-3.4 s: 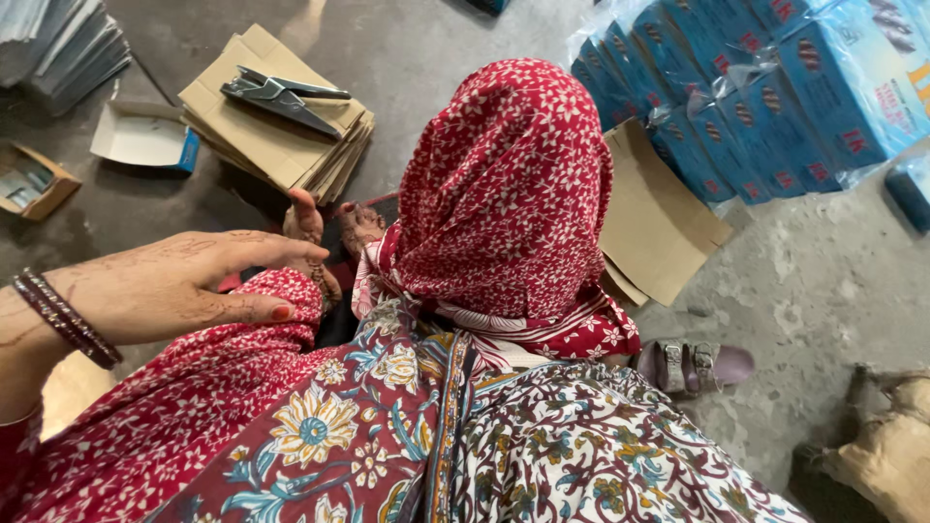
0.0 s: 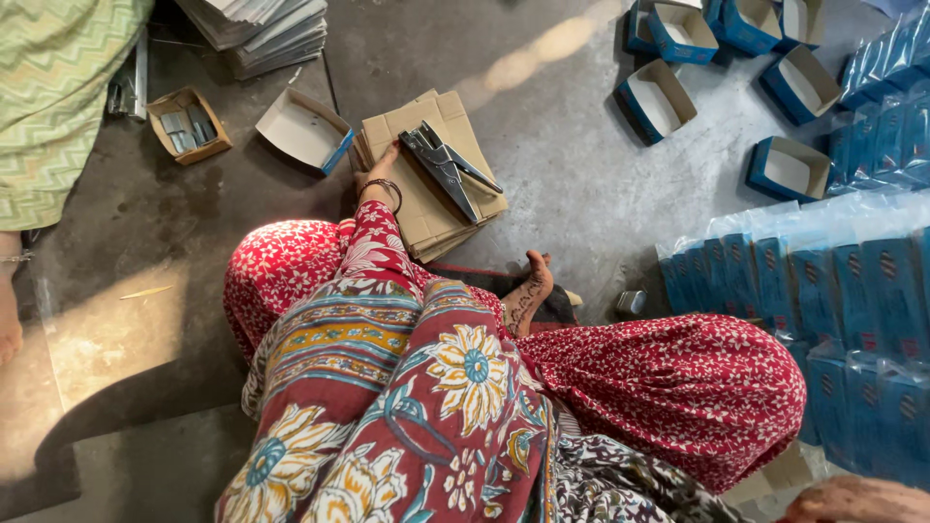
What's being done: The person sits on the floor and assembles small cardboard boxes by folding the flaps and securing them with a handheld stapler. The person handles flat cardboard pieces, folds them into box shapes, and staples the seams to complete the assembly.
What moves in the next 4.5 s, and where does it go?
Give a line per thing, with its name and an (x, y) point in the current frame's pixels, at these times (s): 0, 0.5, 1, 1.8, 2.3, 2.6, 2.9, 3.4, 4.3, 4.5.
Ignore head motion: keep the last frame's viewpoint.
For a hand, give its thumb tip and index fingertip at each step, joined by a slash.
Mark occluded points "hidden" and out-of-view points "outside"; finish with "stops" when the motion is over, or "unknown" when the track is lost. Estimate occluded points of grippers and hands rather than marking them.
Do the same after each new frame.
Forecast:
stack of flat brown cardboard blanks: (429, 174) (479, 175) (550, 167) (637, 142) stops
metal plier stapler: (445, 166) (445, 166) (522, 188) (541, 177) (556, 169) (565, 169) (570, 172) (555, 147) stops
brown cardboard box blank: hidden hidden hidden hidden (505, 177) (511, 175) (508, 180) (507, 128) (510, 232) (513, 224)
left hand: (416, 139)/(368, 148) (461, 145)/(412, 137) (487, 183)/(478, 151) (492, 196)/(492, 158) (491, 196)/(492, 161) (496, 193)/(494, 155) (500, 172)/(484, 131) (478, 101)/(476, 90) (493, 126)/(511, 143) (514, 142)/(525, 119)

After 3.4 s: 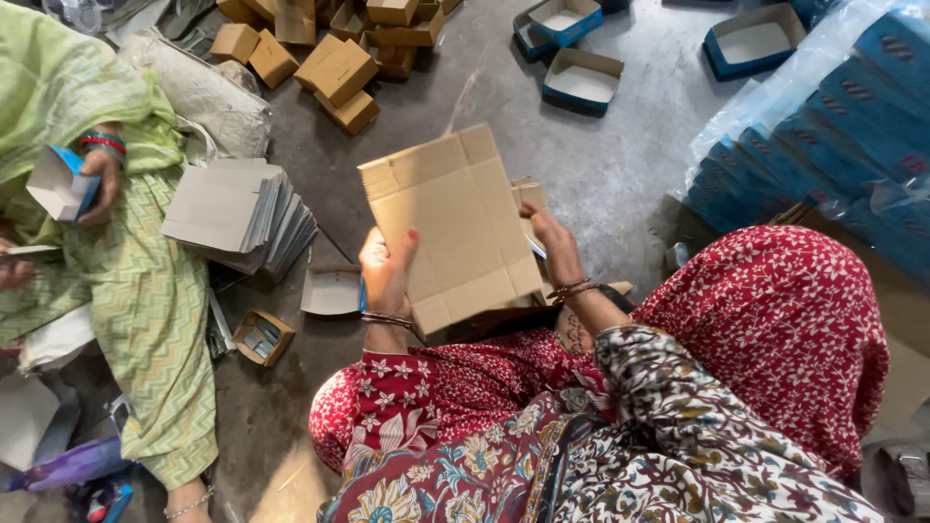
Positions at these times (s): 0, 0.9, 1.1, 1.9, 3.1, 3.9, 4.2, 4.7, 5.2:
metal plier stapler: (535, 244) (535, 244) (535, 244) (535, 244) (510, 253) (505, 281) (506, 280) (499, 291) (489, 311)
brown cardboard box blank: (450, 228) (501, 306) (496, 303) (518, 315) (421, 273) (422, 264) (433, 267) (440, 275) (445, 271)
left hand: (415, 228)/(410, 219) (427, 249)/(454, 245) (448, 251)/(449, 226) (469, 250)/(478, 240) (388, 266)/(400, 216) (438, 309)/(426, 247) (453, 312)/(440, 251) (455, 316)/(447, 258) (459, 317)/(453, 261)
right hand: (525, 220)/(524, 199) (525, 249)/(509, 232) (504, 263)/(508, 220) (495, 263)/(503, 244) (513, 288)/(528, 253) (528, 328)/(497, 330) (531, 325)/(498, 315) (514, 361)/(489, 345) (493, 377)/(507, 383)

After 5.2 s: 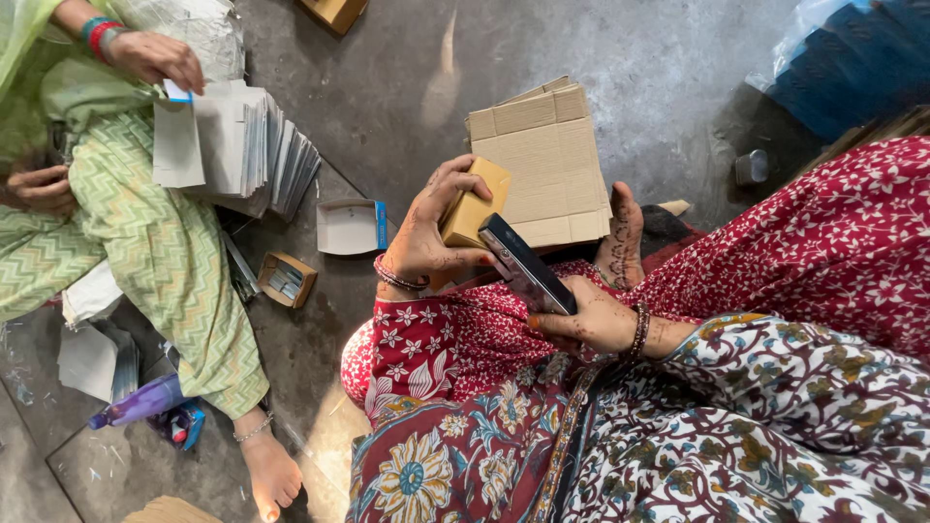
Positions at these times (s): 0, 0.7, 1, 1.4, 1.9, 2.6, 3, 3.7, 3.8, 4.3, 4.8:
metal plier stapler: (526, 267) (530, 154) (530, 154) (530, 154) (530, 154) (530, 154) (542, 183) (548, 248) (541, 249) stops
brown cardboard box blank: (474, 208) (527, 163) (557, 209) (572, 232) (539, 227) (595, 283) hidden (338, 273) (356, 270) (412, 263) (438, 257)
left hand: (492, 261)/(483, 195) (460, 227)/(384, 117) (485, 221)/(482, 151) (502, 209)/(518, 173) (496, 196)/(500, 157) (514, 210)/(566, 196) (405, 196)/(465, 148) (431, 258)/(444, 189) (434, 259)/(446, 193) (461, 274)/(466, 207) (482, 271)/(482, 208)
right hand: (532, 323)/(547, 326) (596, 148)/(567, 148) (582, 169)/(575, 159) (576, 172)/(561, 180) (553, 199)/(553, 173) (554, 198)/(571, 185) (554, 227)/(564, 164) (590, 298)/(537, 279) (583, 302)/(533, 283) (575, 297)/(535, 276) (540, 300)/(547, 308)

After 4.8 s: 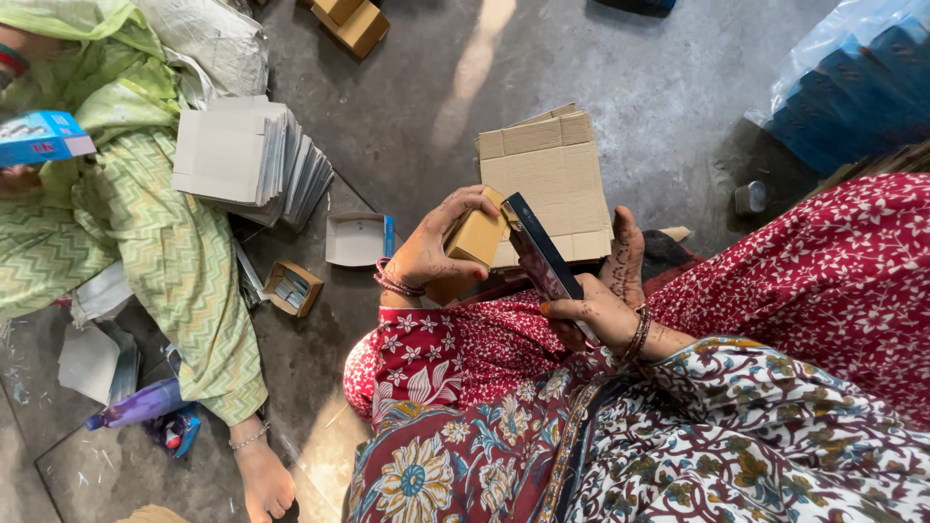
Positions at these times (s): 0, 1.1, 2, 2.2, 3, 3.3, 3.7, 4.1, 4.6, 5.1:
metal plier stapler: (543, 261) (587, 206) (595, 191) (593, 190) (585, 174) (540, 166) (540, 166) (540, 166) (540, 166) (565, 190)
brown cardboard box blank: (471, 243) (452, 228) (447, 270) stops
brown cardboard box blank: hidden (535, 187) (535, 187) (536, 181) (468, 152) (530, 191) (556, 236) (565, 249) (579, 267) (520, 239)
left hand: (488, 279)/(490, 218) (476, 233)/(455, 198) (538, 219)/(512, 173) (533, 215)/(523, 179) (432, 174)/(431, 168) (479, 189)/(482, 174) (474, 189)/(481, 170) (520, 190)/(531, 182) (531, 211)/(552, 178) (474, 202)/(502, 162)
right hand: (544, 311)/(550, 319) (571, 245)/(556, 233) (573, 231)/(580, 205) (573, 230)/(581, 201) (579, 222)/(612, 169) (605, 166)/(596, 146) (602, 181)/(607, 140) (586, 210)/(578, 168) (569, 198)/(578, 191) (560, 209)/(571, 164)

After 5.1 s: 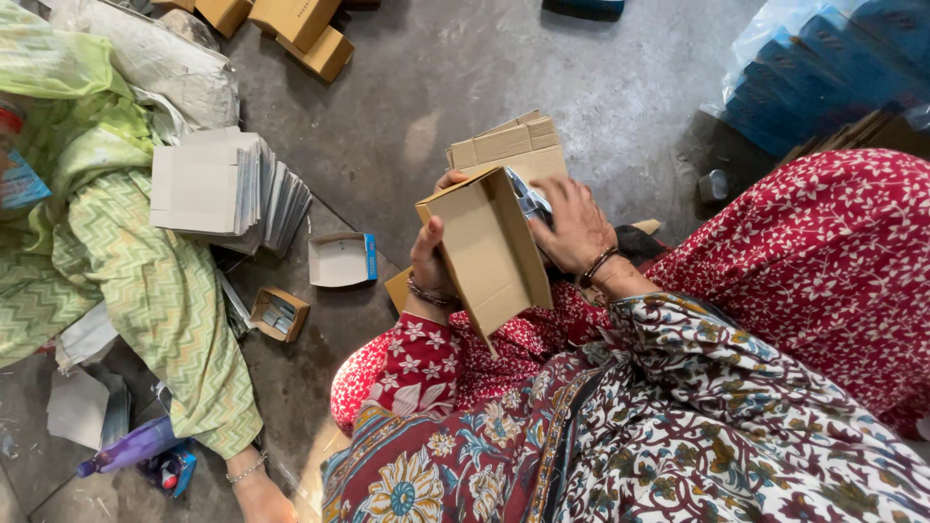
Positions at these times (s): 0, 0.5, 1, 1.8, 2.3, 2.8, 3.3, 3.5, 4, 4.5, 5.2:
metal plier stapler: (532, 202) (524, 220) (511, 243) (497, 272) (489, 282) (509, 202) (500, 182) stops
brown cardboard box blank: (487, 254) (423, 231) (434, 236) (440, 247) (439, 247) (410, 206) (511, 193) (508, 213) (506, 264) (499, 257) (508, 296)
left hand: (439, 223)/(466, 181) (435, 251)/(423, 193) (461, 264)/(443, 209) (464, 275)/(452, 224) (463, 281)/(453, 227) (430, 248)/(364, 164) (456, 265)/(418, 168) (460, 245)/(437, 183) (488, 252)/(495, 190) (478, 228)/(484, 202) (509, 244)/(511, 215)
right hand: (529, 220)/(536, 176) (548, 226)/(505, 230) (540, 278)/(514, 286) (534, 332)/(494, 304) (508, 340)/(527, 344) (533, 250)/(542, 192) (591, 180)/(575, 189) (562, 203)/(557, 207) (546, 223)/(527, 222) (553, 211)/(532, 203) (524, 246)/(543, 243)

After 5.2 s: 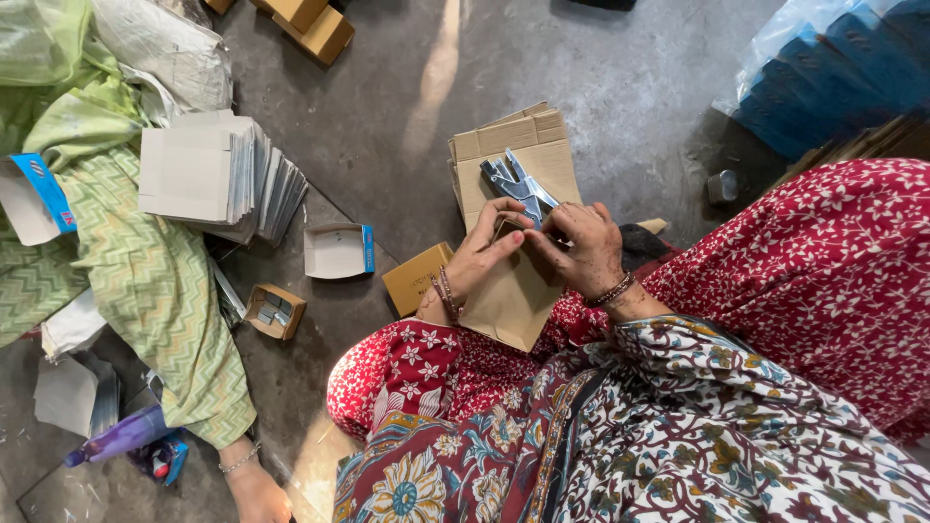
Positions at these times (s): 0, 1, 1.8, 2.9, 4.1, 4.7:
metal plier stapler: (519, 189) (515, 216) (509, 275) (527, 277) (570, 176) (554, 168)
brown cardboard box blank: (511, 288) (440, 250) (432, 251) (456, 252) (392, 261) (392, 261)
brown cardboard box blank: hidden hidden (510, 197) (510, 197) (510, 197) (470, 187)
left hand: (513, 235)/(517, 205) (399, 252)/(424, 188) (446, 299)/(437, 234) (471, 296)/(465, 234) (500, 219)/(479, 196) (449, 182)/(428, 155)
right hand: (529, 237)/(549, 234) (533, 234)/(547, 198) (592, 307)/(562, 293) (582, 335)/(563, 310) (550, 210)/(558, 201) (545, 205)/(569, 178)

